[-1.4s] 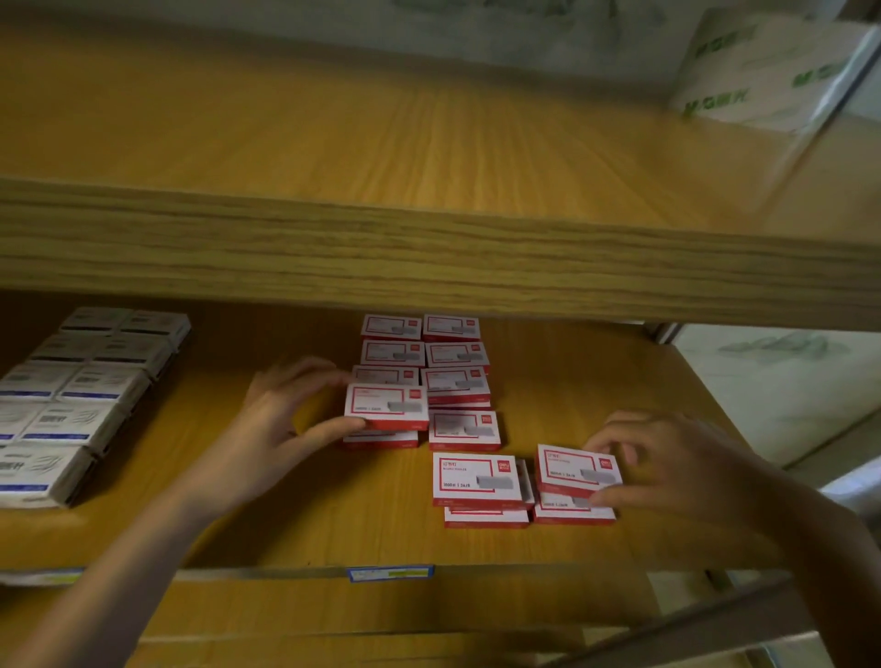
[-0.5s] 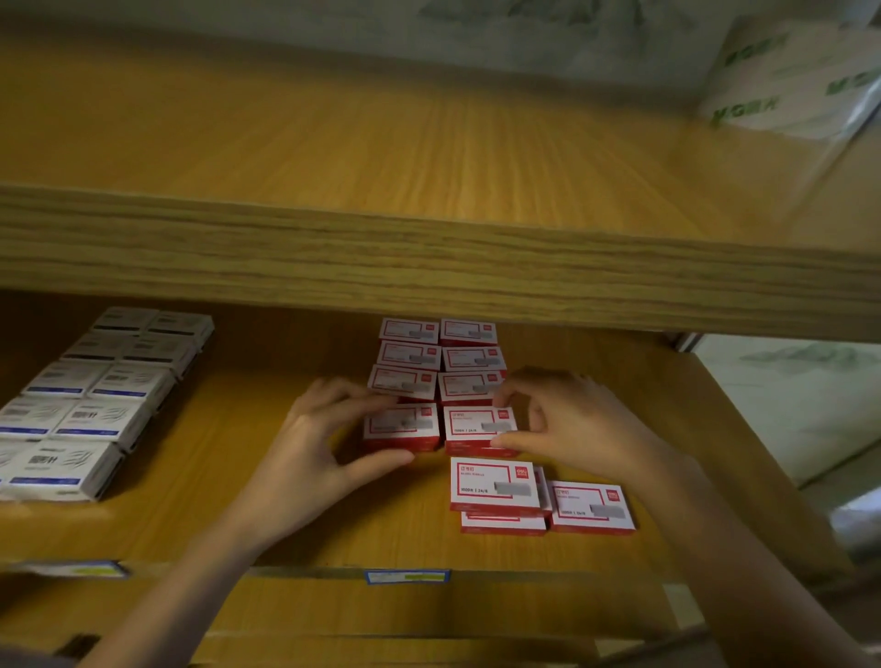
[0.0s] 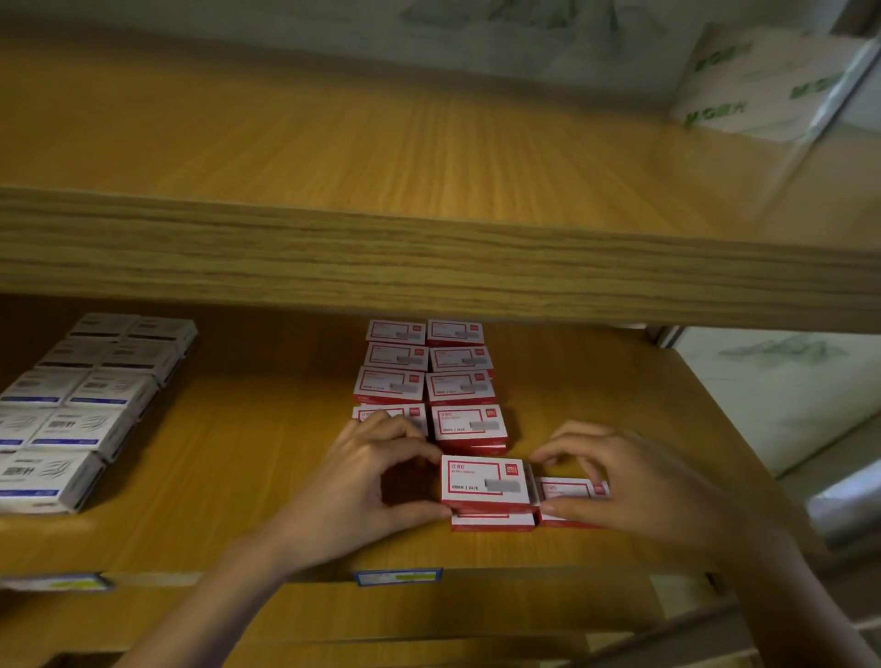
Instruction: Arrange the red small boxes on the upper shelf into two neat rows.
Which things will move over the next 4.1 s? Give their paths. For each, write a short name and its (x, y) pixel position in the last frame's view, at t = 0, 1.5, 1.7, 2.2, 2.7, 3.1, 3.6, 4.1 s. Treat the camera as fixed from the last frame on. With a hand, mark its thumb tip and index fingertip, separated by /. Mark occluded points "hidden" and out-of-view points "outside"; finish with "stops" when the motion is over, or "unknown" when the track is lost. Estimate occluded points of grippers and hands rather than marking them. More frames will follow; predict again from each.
small red staple box: (485, 482) (377, 475) (379, 469) (372, 468) (372, 468) hidden hidden hidden
small red staple box: (531, 486) (470, 476) (470, 472) (456, 485) (456, 485) (456, 485) (456, 485) hidden
small red staple box: (493, 522) (493, 522) (493, 522) (493, 522) (551, 493) (371, 461) stops
small red staple box: (571, 496) (571, 496) (571, 496) (571, 496) (642, 492) (572, 470) (464, 466) (463, 468)
left hand: (456, 515)/(459, 453) (348, 507)/(348, 453) (352, 498)/(348, 445) (534, 534)/(511, 481) (557, 507)/(536, 450) (369, 491)/(355, 449) (365, 489)/(361, 427) (365, 495)/(347, 431)
right hand: (535, 506)/(520, 456) (481, 494)/(482, 440) (477, 492)/(486, 442) (624, 528)/(604, 452) (644, 525)/(626, 476) (576, 507)/(562, 452) (462, 497)/(467, 438) (468, 505)/(478, 441)

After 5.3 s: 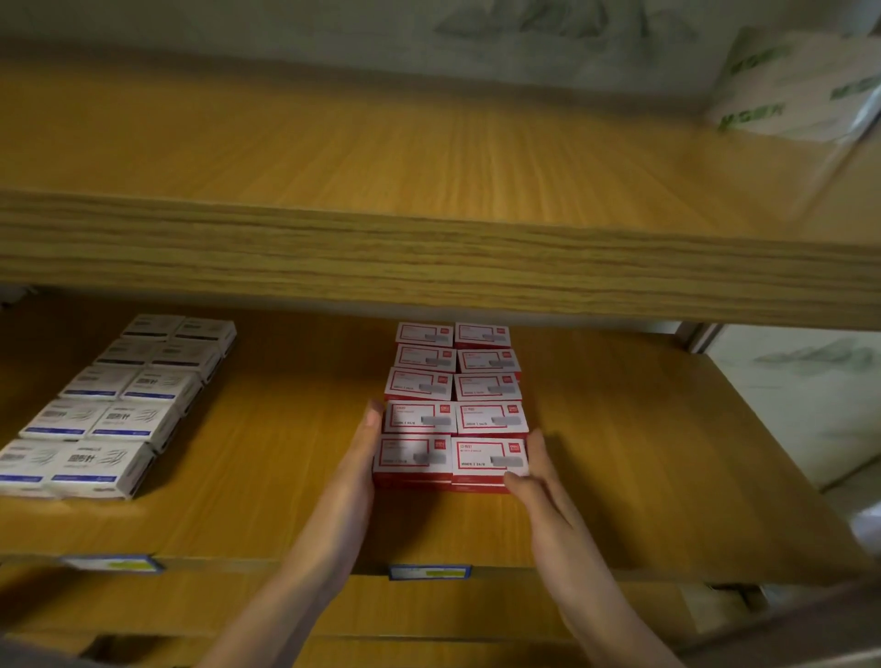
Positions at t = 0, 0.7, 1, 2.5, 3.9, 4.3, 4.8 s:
left hand: (378, 411)/(407, 389) (377, 394)/(415, 393) (391, 367)/(435, 373) (399, 308)/(422, 331) (392, 319)/(436, 342) (380, 342)/(419, 366) (387, 344)/(427, 361)
right hand: (510, 454)/(528, 414) (518, 425)/(535, 395) (513, 385)/(489, 380) (513, 319)/(483, 342) (477, 316)/(459, 340) (526, 347)/(507, 340) (528, 345)/(477, 373)

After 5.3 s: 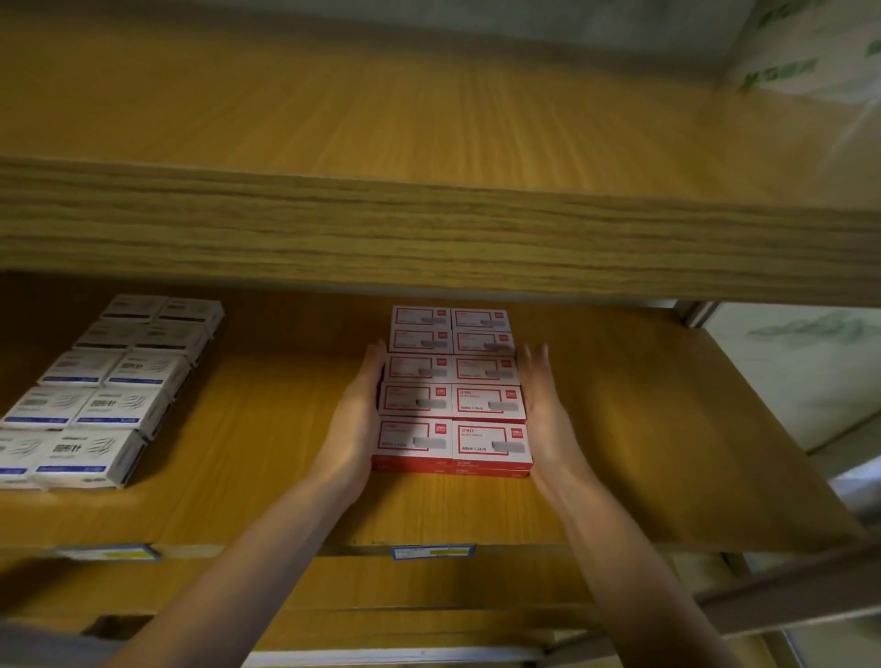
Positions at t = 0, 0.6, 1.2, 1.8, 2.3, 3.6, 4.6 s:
small red staple box: (416, 399) (416, 399) (417, 399) (414, 405) (406, 418) stops
small red staple box: (489, 402) (489, 403) (490, 401) (486, 405) (479, 420) stops
small red staple box: (414, 438) (414, 438) (413, 437) (410, 445) (403, 461) stops
small red staple box: (491, 442) (492, 443) (493, 442) (491, 448) (485, 464) stops
group of red staple boxes: (453, 342) (450, 341) (451, 342) (446, 347) (440, 357) (439, 357) (419, 360)
left hand: (381, 342)/(427, 348) (383, 327)/(420, 344) (374, 306)/(414, 325) (376, 318)/(421, 332) (369, 333)/(411, 347) (363, 284)/(395, 306) (359, 289)/(393, 301)
right hand: (524, 353)/(473, 361) (521, 332)/(480, 356) (523, 309)/(477, 340) (504, 320)/(478, 333) (502, 333)/(468, 359) (503, 304)/(477, 328) (504, 293)/(468, 309)

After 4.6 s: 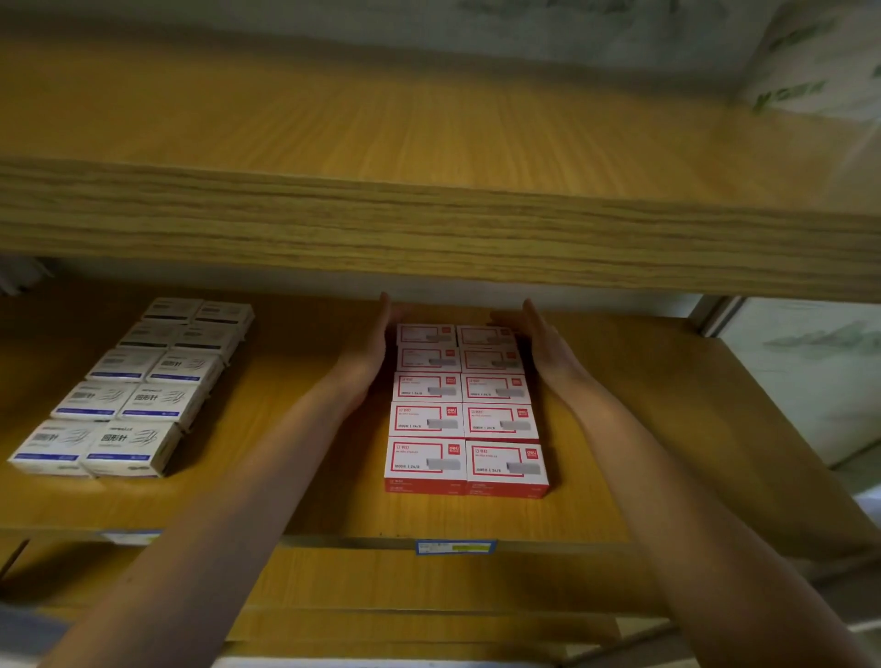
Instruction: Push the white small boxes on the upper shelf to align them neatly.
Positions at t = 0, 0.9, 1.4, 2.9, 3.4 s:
group of small white boxes: (151, 369) (151, 369) (151, 369) (226, 393) (226, 394)
left hand: (385, 294)/(415, 307) (188, 326)/(216, 318) (11, 333)/(80, 334) (79, 261)/(153, 275) (106, 269)/(171, 285)
right hand: (522, 300)/(487, 315) (372, 327)/(359, 301) (187, 358)/(231, 349) (236, 276)/(252, 293) (228, 280)/(229, 315)

